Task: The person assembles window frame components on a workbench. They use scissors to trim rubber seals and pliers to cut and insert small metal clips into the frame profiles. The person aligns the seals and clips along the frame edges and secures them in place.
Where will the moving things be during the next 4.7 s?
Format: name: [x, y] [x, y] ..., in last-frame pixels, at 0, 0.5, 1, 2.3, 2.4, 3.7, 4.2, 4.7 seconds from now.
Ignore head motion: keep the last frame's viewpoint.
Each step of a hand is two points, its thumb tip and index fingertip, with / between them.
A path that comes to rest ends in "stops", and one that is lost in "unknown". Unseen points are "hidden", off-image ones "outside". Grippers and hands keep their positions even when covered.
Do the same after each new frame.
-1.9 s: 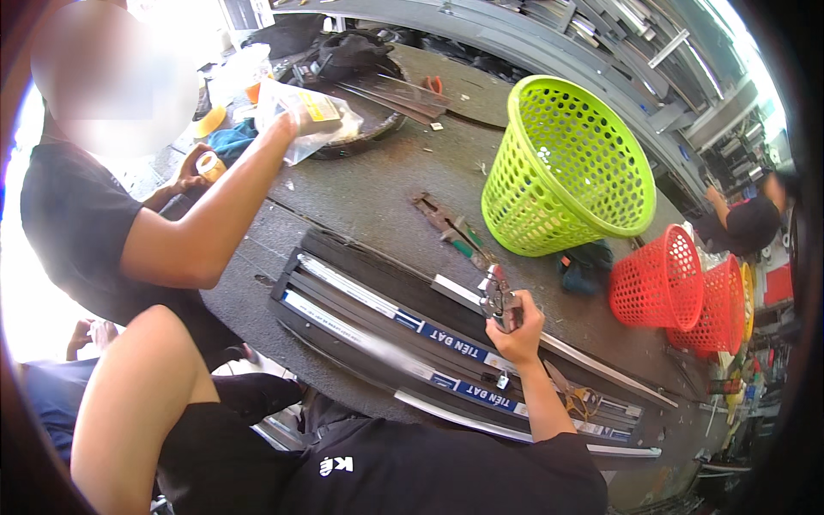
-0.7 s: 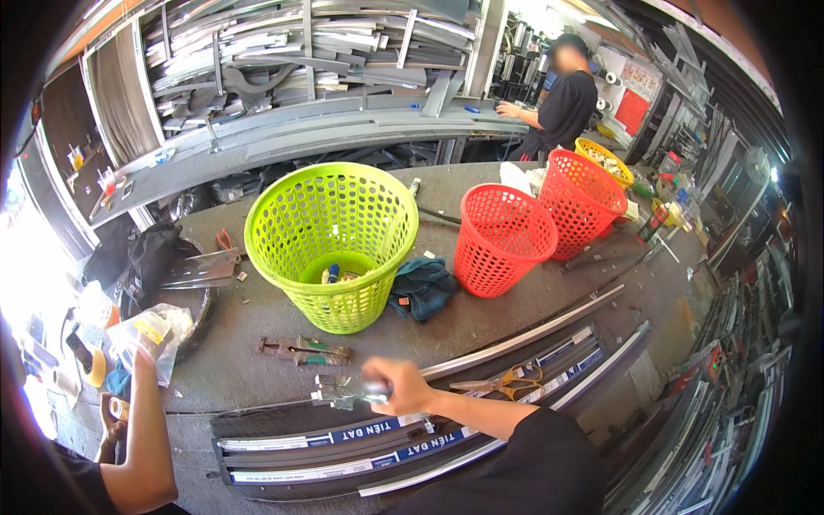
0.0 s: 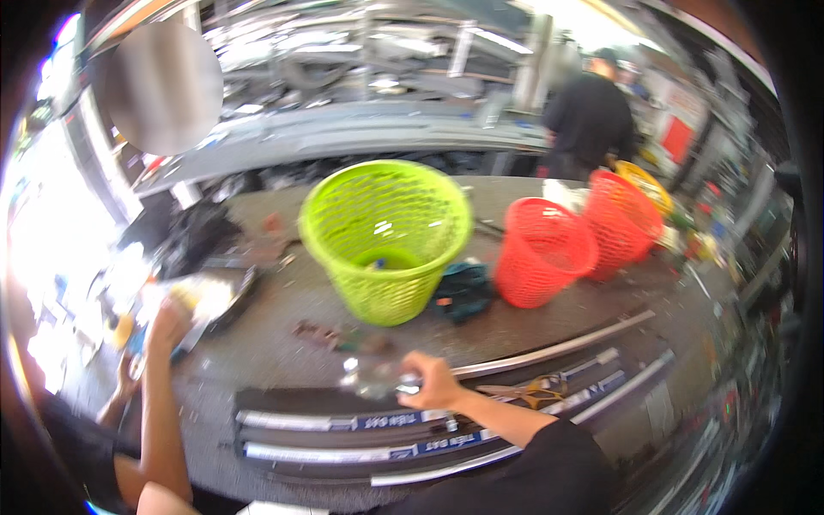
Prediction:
silver punch pliers: [380, 380] [401, 361] [404, 361] [403, 361] [402, 360] [407, 359] [404, 361] [432, 364]
right hand: [401, 393]/[403, 368] [411, 384]/[415, 365] [413, 384]/[417, 364] [413, 384]/[415, 363] [414, 384]/[415, 363] [415, 382]/[416, 363] [411, 385]/[413, 364] [413, 383]/[423, 354]

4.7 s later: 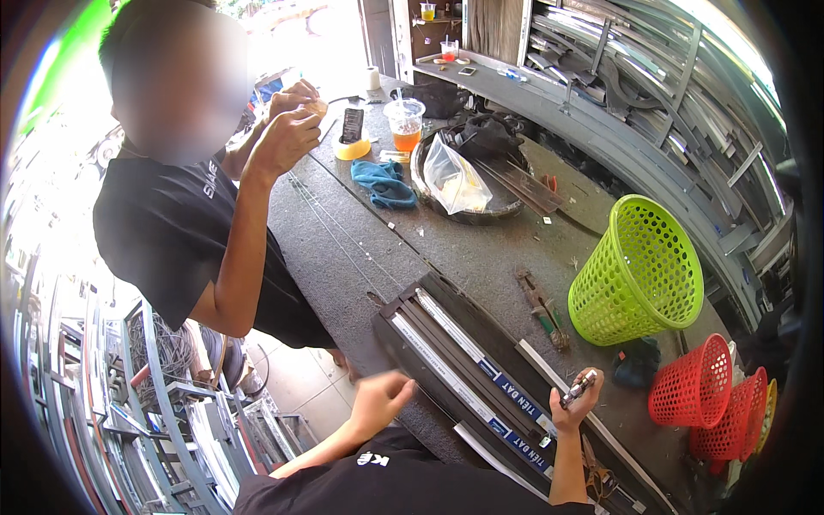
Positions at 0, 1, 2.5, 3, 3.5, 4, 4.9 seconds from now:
silver punch pliers: [578, 389] [567, 389] [400, 439] [380, 417] [373, 408] [370, 405] [367, 402]
black pleated mesh screen with frame bars: [489, 393] [489, 393] [457, 376] [454, 382] [450, 377] [450, 376] [461, 380]
left hand: [416, 387]/[412, 385] [399, 374]/[397, 378] [402, 378]/[400, 382] [399, 367]/[398, 377] [391, 370]/[395, 376] [391, 368]/[399, 366] [395, 367]/[401, 362]
right hand: [553, 389]/[580, 376] [552, 397]/[576, 375] [372, 457]/[371, 443] [354, 429]/[350, 418] [346, 413]/[347, 411] [345, 406]/[347, 406] [346, 403]/[346, 401]

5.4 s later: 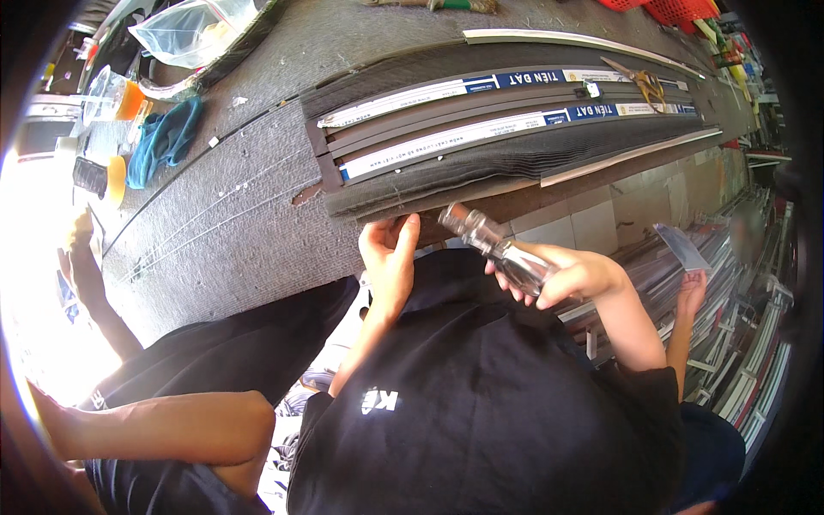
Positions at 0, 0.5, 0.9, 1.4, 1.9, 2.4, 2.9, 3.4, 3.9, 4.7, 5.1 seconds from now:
silver punch pliers: [496, 245] [502, 178] [505, 177] [466, 264] [441, 262] [439, 262] [432, 258] [520, 284] [514, 5] stops
black pleated mesh screen with frame bars: [492, 122] [493, 122] [495, 121] [497, 125] [498, 120] [496, 122] [503, 120] [518, 108] stops
thin grey cord: [232, 215] [232, 215] [232, 215] [232, 215] [232, 215] [232, 215] [232, 215] hidden hidden [245, 207] [171, 240]
left hand: [410, 216]/[406, 205] [412, 212]/[404, 200] [408, 207]/[405, 208] [408, 210]/[407, 214] [411, 223]/[408, 215] [414, 226]/[408, 217] [413, 228]/[397, 215] [379, 230]/[365, 254] [503, 192]/[507, 155] [225, 193]/[219, 194] [172, 229]/[169, 240]
right hand: [529, 301]/[488, 269] [549, 245]/[461, 200] [543, 224]/[450, 198] [476, 304]/[446, 288] [440, 299]/[414, 274] [438, 291]/[415, 270] [428, 287]/[424, 272] [548, 300]/[540, 290] [541, 37]/[538, 23] [583, 44]/[574, 43] [422, 81]/[417, 77]

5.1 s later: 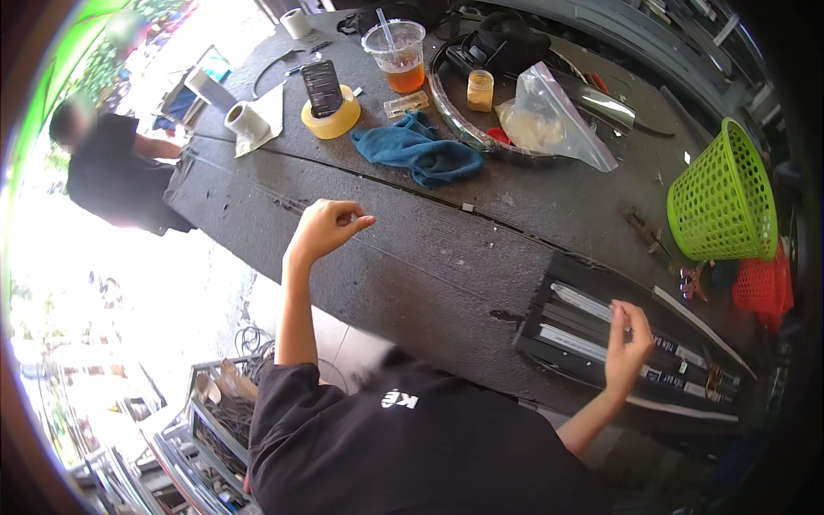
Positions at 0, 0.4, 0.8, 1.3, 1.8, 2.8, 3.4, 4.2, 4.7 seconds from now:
thin grey cord: [380, 242] [279, 202] [238, 207] [257, 208] [253, 204] [262, 209] [243, 200] [230, 192] [327, 291]
left hand: [365, 217]/[350, 218] [203, 160]/[203, 170] [155, 157]/[152, 173] [183, 163]/[179, 172] [215, 188]/[214, 198] [289, 296]/[287, 301] [267, 311]/[274, 304] [274, 298]/[292, 291] [286, 265]/[318, 257]
right hand: [620, 310]/[619, 304] [578, 272]/[573, 267] [407, 237]/[405, 235] [267, 242]/[269, 240] [247, 239]/[250, 238] [319, 111]/[348, 86] [242, 241]/[251, 241] [259, 258]/[268, 245] [342, 344]/[349, 345]

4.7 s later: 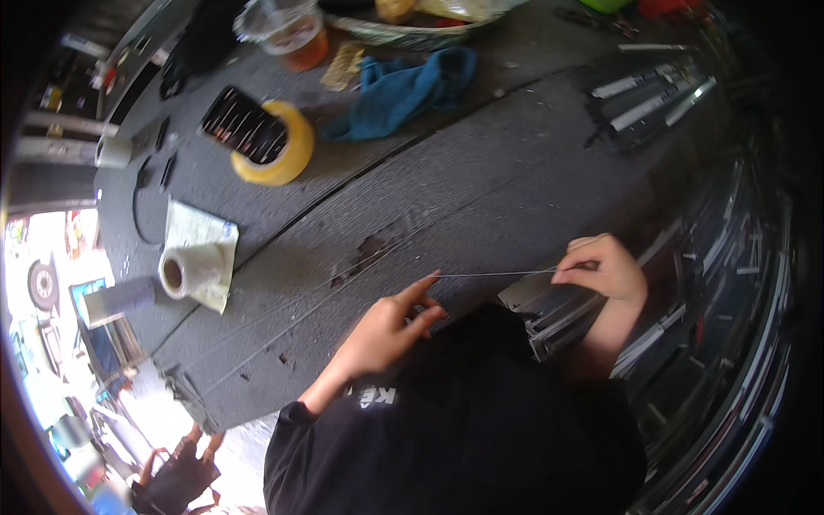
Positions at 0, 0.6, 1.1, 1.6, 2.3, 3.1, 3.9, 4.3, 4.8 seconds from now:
thin grey cord: [496, 273] [629, 205] [655, 283] [630, 234] [650, 175] [674, 106] [665, 129] [654, 171] [634, 153]
left hand: [431, 310]/[432, 270] [336, 296]/[336, 280] [308, 423]/[306, 414] [609, 245]/[607, 220] [647, 166]/[648, 174] [658, 84]/[653, 77] [661, 124]/[653, 118] [656, 173]/[651, 165] [621, 158]/[623, 151]
right hand: [561, 283]/[560, 278] [736, 176]/[735, 173] [759, 176]/[758, 174] [640, 229]/[635, 233] [666, 172]/[648, 181] [680, 112]/[683, 127] [671, 129]/[680, 145] [656, 171]/[655, 186] [643, 158]/[638, 162]

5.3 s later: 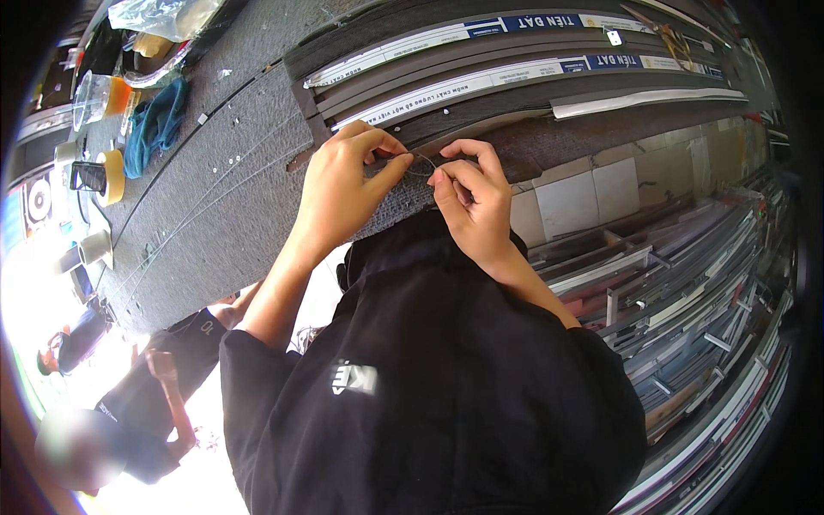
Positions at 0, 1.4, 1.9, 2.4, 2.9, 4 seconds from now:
thin grey cord: [426, 161] [424, 165] [416, 161] [393, 163] [527, 161] [510, 98]
small metal clip: [613, 37] [613, 37] [613, 37] [613, 37] [613, 37] [491, 87]
left hand: [408, 161]/[395, 151] [406, 162]/[392, 156] [409, 165]/[398, 157] [361, 117]/[356, 114] [518, 143]/[516, 137] [471, 96]/[468, 74]
right hand: [433, 178]/[438, 177] [431, 179]/[432, 175] [422, 171]/[422, 168] [427, 180]/[431, 162] [503, 168]/[502, 128] [524, 112]/[536, 108]

